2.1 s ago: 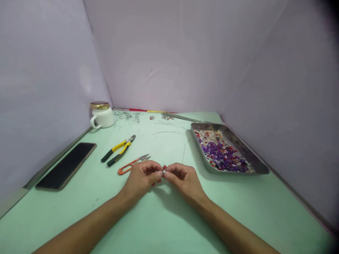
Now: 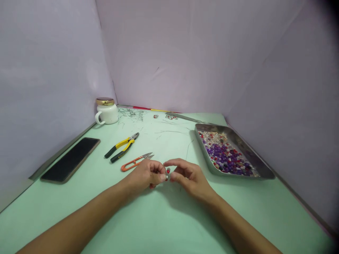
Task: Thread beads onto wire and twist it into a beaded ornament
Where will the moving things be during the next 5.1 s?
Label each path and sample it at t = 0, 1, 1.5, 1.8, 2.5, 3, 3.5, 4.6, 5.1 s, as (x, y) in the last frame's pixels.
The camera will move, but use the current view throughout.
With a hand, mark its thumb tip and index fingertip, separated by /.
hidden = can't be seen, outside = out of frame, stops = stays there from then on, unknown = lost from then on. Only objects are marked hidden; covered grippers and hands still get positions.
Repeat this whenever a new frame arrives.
red and white beaded wire ring: (167, 174) (167, 176) (169, 166) (170, 168) (169, 164) (168, 165) (167, 169) (168, 170) (165, 173)
left hand: (167, 178)/(163, 178) (163, 178)/(167, 181) (167, 169)/(167, 169) (167, 170)/(170, 169) (166, 170)/(166, 169) (166, 171)/(166, 170) (166, 172)/(169, 179) (168, 172)/(169, 171) (165, 174)/(166, 175)
right hand: (172, 173)/(166, 165) (169, 178)/(170, 180) (175, 167)/(172, 157) (175, 168)/(169, 165) (174, 165)/(173, 159) (170, 169)/(168, 171) (169, 173)/(167, 174) (172, 168)/(170, 164) (168, 175)/(166, 172)

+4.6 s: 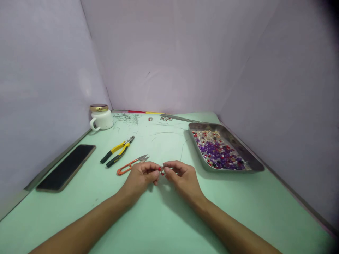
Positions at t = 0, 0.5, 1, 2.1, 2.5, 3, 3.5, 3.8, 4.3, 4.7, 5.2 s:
red and white beaded wire ring: (162, 170) (159, 173) (160, 173) (162, 163) (160, 165) (160, 165) (162, 169) (172, 171) (177, 170) (173, 173) (167, 173)
left hand: (162, 172)/(163, 171) (159, 174)/(160, 175) (155, 173)/(158, 174) (157, 168)/(160, 161) (158, 167)/(159, 167) (157, 166)/(156, 168) (162, 171)/(162, 170) (157, 165)/(160, 162) (146, 154)/(151, 156) (167, 175)/(163, 166) (170, 181)/(167, 173)
right hand: (165, 168)/(164, 164) (162, 176)/(161, 173) (164, 175)/(161, 173) (165, 167)/(166, 164) (163, 167)/(163, 166) (174, 170)/(184, 186) (157, 196)/(168, 207) (154, 211)/(146, 199) (193, 150)/(182, 136) (196, 147)/(177, 143) (186, 153)/(171, 148)

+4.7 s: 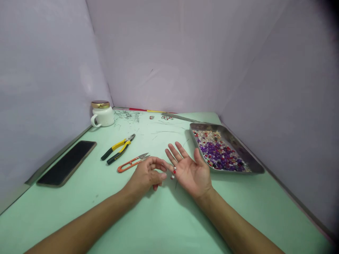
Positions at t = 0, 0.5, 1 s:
red and white beaded wire ring: (174, 173) (168, 172) (162, 163)
left hand: (168, 174)/(163, 165) (170, 180)/(167, 172) (165, 167)/(160, 167)
right hand: (197, 147)/(178, 143) (187, 153)/(173, 147) (164, 165)/(162, 170)

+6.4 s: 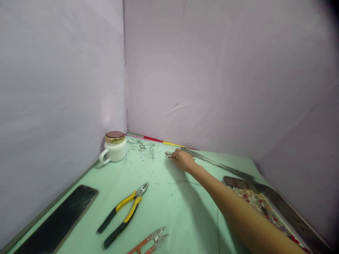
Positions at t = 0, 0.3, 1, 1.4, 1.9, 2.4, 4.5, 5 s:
red and white beaded wire ring: hidden (172, 168) (172, 168) (172, 168) (172, 168) (172, 168) (170, 170) (175, 153)
wire ring with red beads: (170, 156) (189, 192) (191, 234) (188, 238) (189, 243) (190, 242) (173, 152) (173, 152)
right hand: (174, 159)/(172, 160) (194, 193)/(191, 194) (201, 243)/(193, 237) (200, 242)/(193, 241) (198, 238)/(192, 239) (197, 239)/(192, 240) (171, 169)/(170, 169) (176, 150)/(176, 151)

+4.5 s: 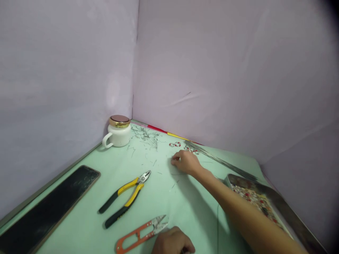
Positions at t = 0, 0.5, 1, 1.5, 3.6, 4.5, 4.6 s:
red and white beaded wire ring: (174, 161) (180, 145) hidden hidden hidden hidden hidden
yellow and black pliers: (130, 193) (130, 193) (130, 193) (130, 193) outside hidden hidden
orange thread snips: (142, 234) (142, 234) (142, 234) (142, 234) (142, 234) (123, 162) (126, 159)
right hand: (174, 161)/(173, 160) (181, 142)/(180, 144) (194, 146)/(191, 147) outside outside/(204, 245) (129, 164)/(130, 162) (136, 160)/(135, 157)

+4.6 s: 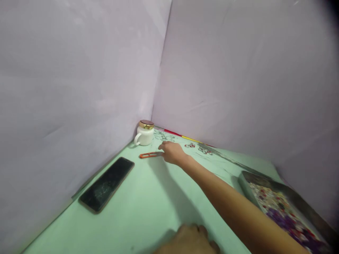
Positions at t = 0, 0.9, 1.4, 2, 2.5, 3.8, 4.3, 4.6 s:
yellow and black pliers: hidden (211, 215) (210, 221) (212, 220) (198, 196) (206, 215) (208, 215) (202, 204)
thin length of wire: hidden (224, 209) (216, 201) (214, 200) (213, 183) (216, 202) (214, 196) (214, 194)
left hand: outside (204, 239)/(214, 223) (200, 249)/(210, 237) (200, 239)/(216, 235) (199, 218)/(200, 210) (196, 237)/(207, 229) (199, 238)/(209, 227) (195, 226)/(204, 213)
right hand: (162, 153)/(160, 151) (235, 217)/(233, 217) (231, 211)/(225, 208) (232, 207)/(223, 207) (244, 197)/(231, 198) (234, 212)/(225, 212) (232, 211)/(225, 212) (231, 212)/(227, 213)

